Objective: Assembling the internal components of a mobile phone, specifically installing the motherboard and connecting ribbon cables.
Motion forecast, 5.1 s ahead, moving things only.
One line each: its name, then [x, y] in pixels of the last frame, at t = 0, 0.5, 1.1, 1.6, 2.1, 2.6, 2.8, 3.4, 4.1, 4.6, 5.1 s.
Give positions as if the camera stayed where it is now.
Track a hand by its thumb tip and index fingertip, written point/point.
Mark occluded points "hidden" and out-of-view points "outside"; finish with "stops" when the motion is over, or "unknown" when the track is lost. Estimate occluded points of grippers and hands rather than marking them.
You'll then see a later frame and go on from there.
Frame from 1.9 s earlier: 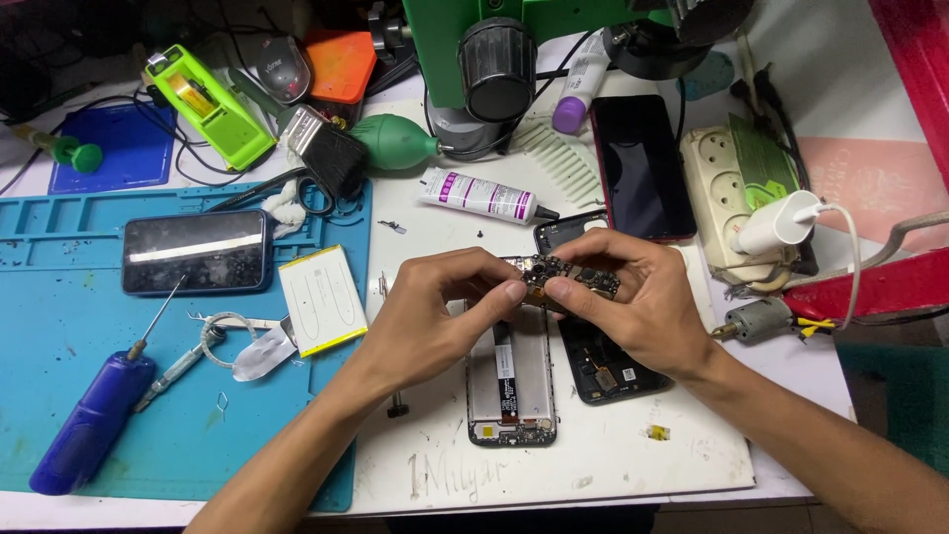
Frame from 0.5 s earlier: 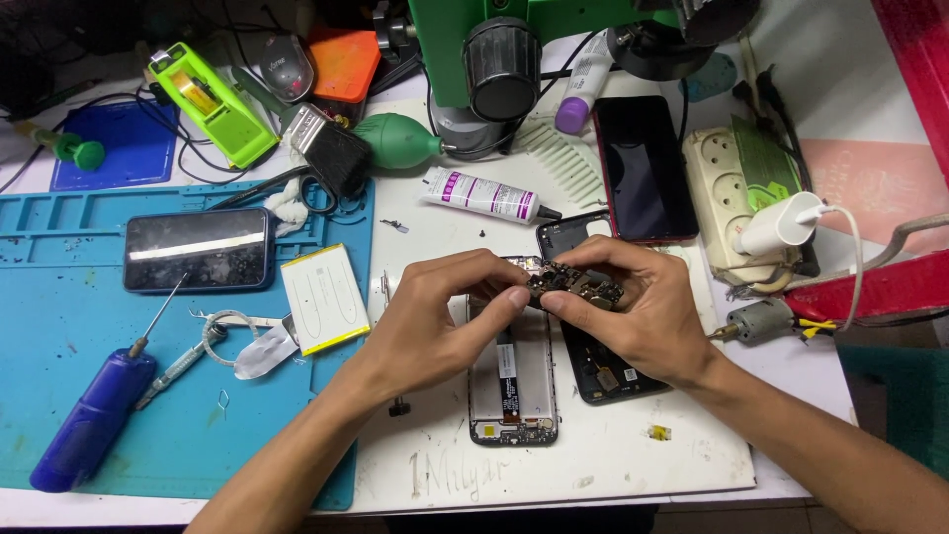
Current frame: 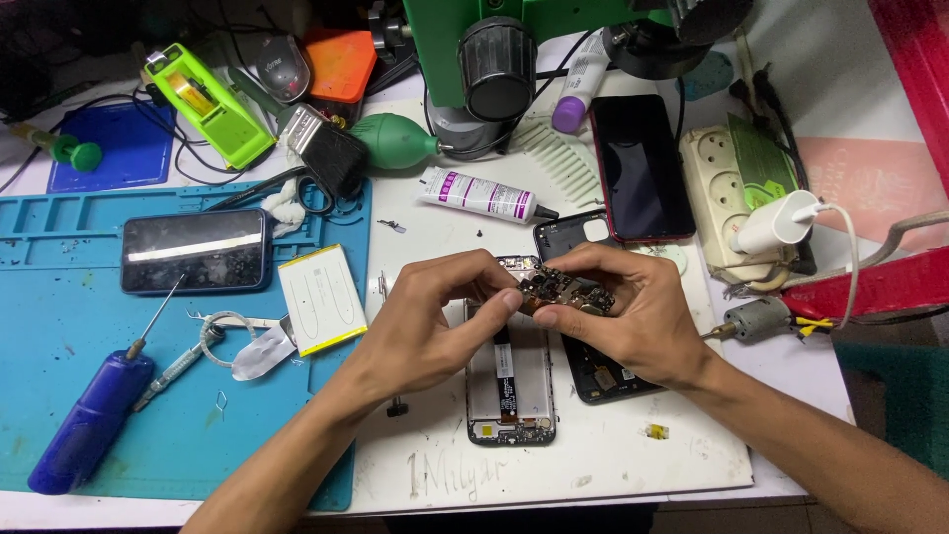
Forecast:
phone motherboard: [564, 292] [563, 283] [561, 278] [547, 275] [523, 270] [514, 277] [510, 282] [507, 282] stops
left hand: [516, 291]/[524, 299] [520, 293]/[525, 298] [513, 283]/[524, 294] [491, 257]/[517, 242] [496, 261]/[507, 227] [485, 258]/[495, 239] [477, 254]/[491, 245] [456, 238]/[470, 241] [459, 256]/[471, 250] [462, 248]/[470, 247] [456, 219]/[465, 260]
right hand: [540, 313]/[543, 270] [543, 306]/[543, 259] [543, 303]/[544, 254] [537, 300]/[537, 242] [537, 298]/[535, 225] [543, 304]/[535, 237] [541, 303]/[532, 249] [542, 300]/[529, 251] [535, 310]/[528, 258] [540, 304]/[525, 253] [529, 306]/[520, 257]

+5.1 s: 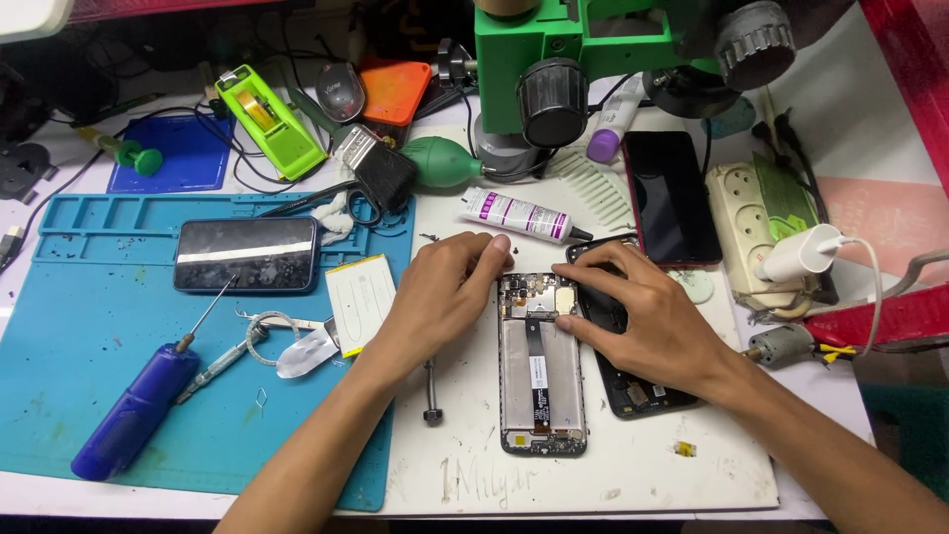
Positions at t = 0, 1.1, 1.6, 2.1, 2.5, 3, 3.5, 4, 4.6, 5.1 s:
left hand: [503, 234]/[506, 273] [503, 234]/[503, 279] [503, 236]/[506, 279] [499, 241]/[508, 271] [497, 247]/[509, 269] [504, 253]/[514, 265] [520, 281]/[522, 264] [544, 338]/[540, 269] [546, 328]/[539, 276] [547, 319]/[540, 275]
right hand: [564, 320]/[558, 273] [558, 314]/[554, 274] [557, 314]/[553, 278] [549, 318]/[549, 283] [562, 313]/[552, 283] [567, 310]/[556, 302] [575, 312]/[559, 305] [615, 295]/[567, 305] [633, 367]/[621, 303] [652, 391]/[605, 297]

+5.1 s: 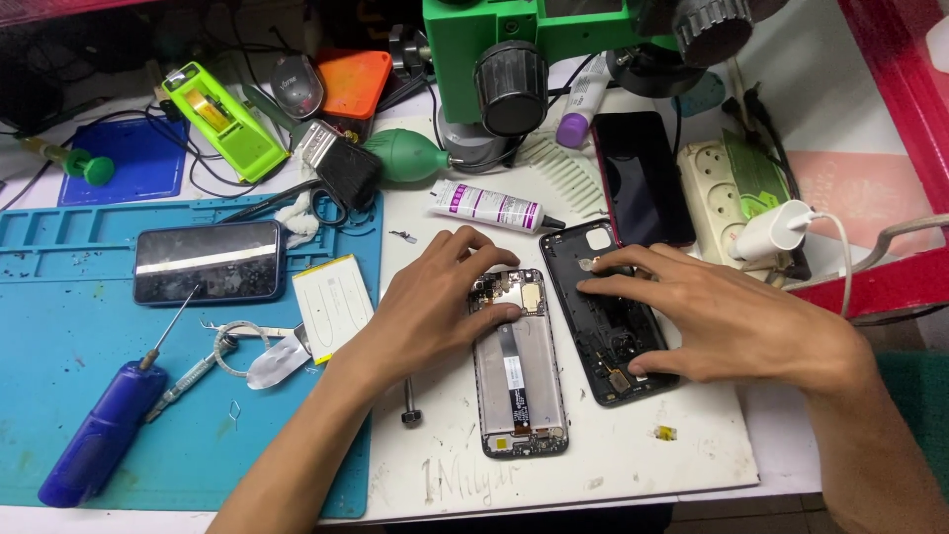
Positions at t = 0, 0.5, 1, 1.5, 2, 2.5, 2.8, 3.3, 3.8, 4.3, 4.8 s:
black plastic motherboard cover: hidden hidden [631, 262] [537, 294] [493, 268] [451, 222] [470, 265] stops
white battery with yellow edges: [332, 307] [332, 307] [332, 307] [332, 307] [332, 307] [332, 307] [332, 307] [335, 312] [330, 309] [326, 326] [310, 331]
left hand: [521, 312]/[513, 268] [520, 312]/[511, 268] [522, 312]/[511, 269] [523, 290]/[535, 275] [479, 237]/[489, 234] [421, 204]/[438, 193] [456, 248]/[466, 240] [334, 329]/[319, 261] [339, 346]/[316, 258] [318, 314]/[323, 291] [352, 305]/[301, 337]
right hand: [630, 378]/[580, 286] [622, 366]/[583, 280] [593, 273]/[591, 258] [553, 297]/[539, 275] [553, 294]/[538, 254] [617, 233]/[588, 219] [599, 251]/[580, 237] [534, 361]/[518, 315] [521, 397]/[500, 325] [521, 405]/[500, 316] [525, 411]/[508, 339]

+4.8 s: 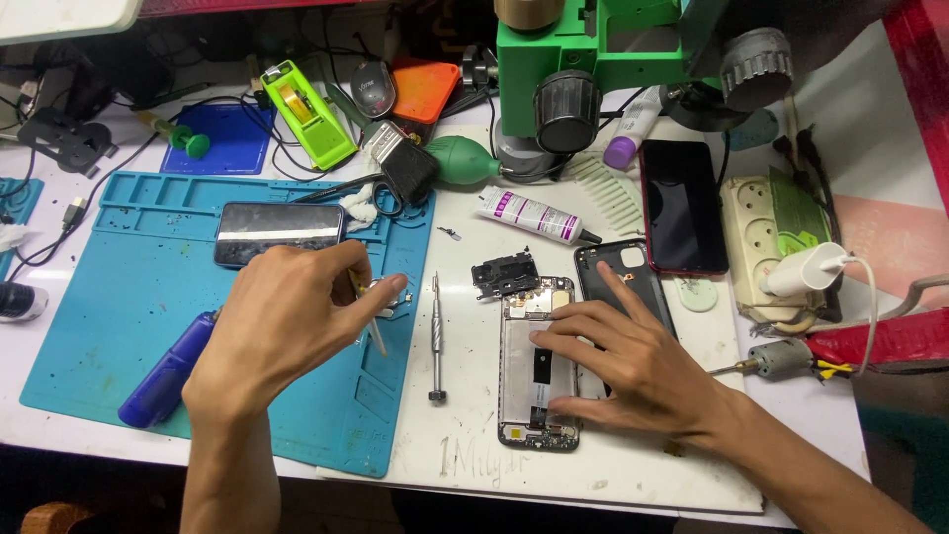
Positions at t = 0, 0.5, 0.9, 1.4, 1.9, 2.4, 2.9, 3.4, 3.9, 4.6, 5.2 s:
white battery with yellow edges: [365, 304] [501, 288] [535, 355] [538, 369] stops
left hand: [402, 287]/[356, 308] [480, 270]/[461, 254] [531, 327]/[541, 292] [533, 338]/[548, 318] [532, 362]/[550, 317] [523, 351]/[537, 317] [535, 318]/[532, 292] [505, 269]/[507, 261] [498, 273]/[497, 252] [501, 289]/[509, 242] [501, 286]/[501, 222]
right hand: [542, 405]/[535, 336] [529, 434]/[581, 386] [536, 403]/[585, 383] [560, 407]/[559, 328] [562, 401]/[551, 315] [562, 401]/[549, 312] [562, 401]/[545, 311] [549, 402]/[539, 326] [543, 401]/[532, 329] [565, 376]/[528, 325] [555, 405]/[532, 365]

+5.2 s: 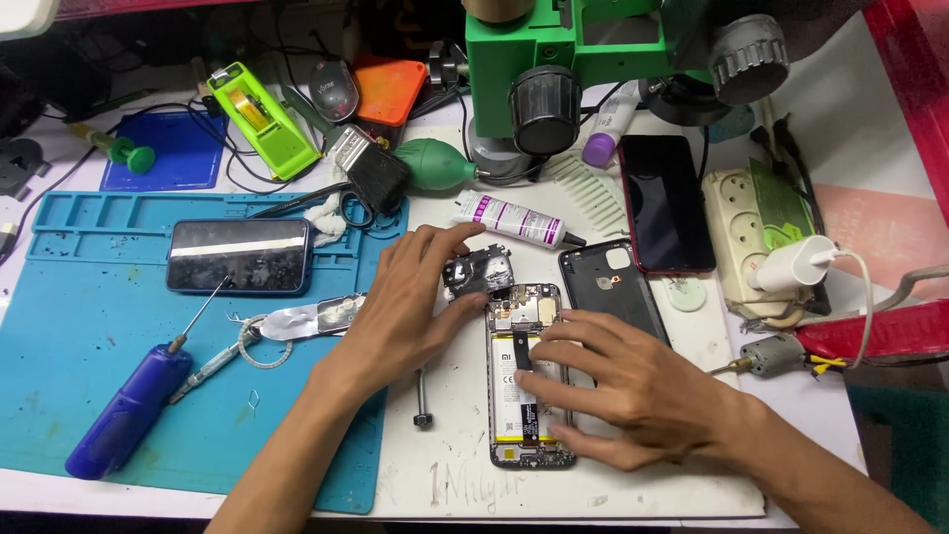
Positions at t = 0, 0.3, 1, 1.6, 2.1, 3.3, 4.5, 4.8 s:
black plastic motherboard cover: [477, 273] [513, 303] [523, 309] stops
left hand: [484, 298]/[480, 230] [515, 332]/[520, 263] [528, 338]/[531, 299] [528, 326]/[535, 294] [525, 325]/[539, 293] [508, 312]/[517, 282] [512, 323]/[515, 273] [511, 323]/[520, 281]
right hand: [549, 425]/[522, 383] [544, 426]/[522, 373] [552, 415]/[527, 362] [558, 332]/[548, 281] [556, 333]/[542, 287] [552, 332]/[546, 287] [553, 325]/[542, 293] [608, 300]/[580, 272]

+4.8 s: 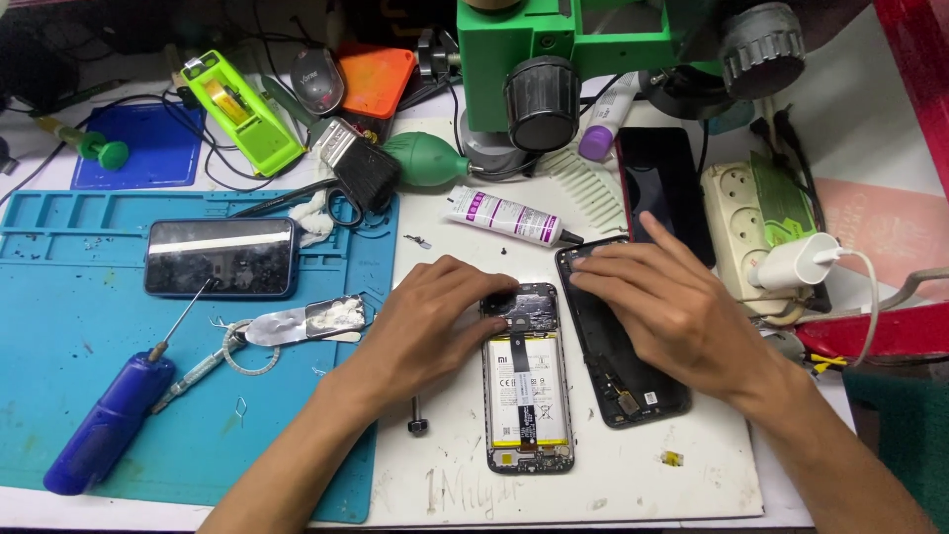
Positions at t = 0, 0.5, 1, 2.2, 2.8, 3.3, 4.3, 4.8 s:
small black speaker bracket: [617, 392] [612, 388] [627, 387] [620, 345] [529, 378] [527, 357] [469, 285] hidden
left hand: [506, 327]/[514, 283] [518, 333]/[531, 303] [530, 360]/[551, 308] [523, 339]/[536, 283] [534, 390]/[531, 375] [528, 372]/[540, 350] [465, 268]/[490, 248] [496, 343]/[518, 297]
right hand: [605, 301]/[576, 274] [604, 410]/[642, 375] [605, 402]/[632, 380] [601, 354]/[609, 347] [550, 398]/[534, 391] [558, 362]/[547, 360] [546, 487]/[563, 445] [536, 466]/[541, 428]

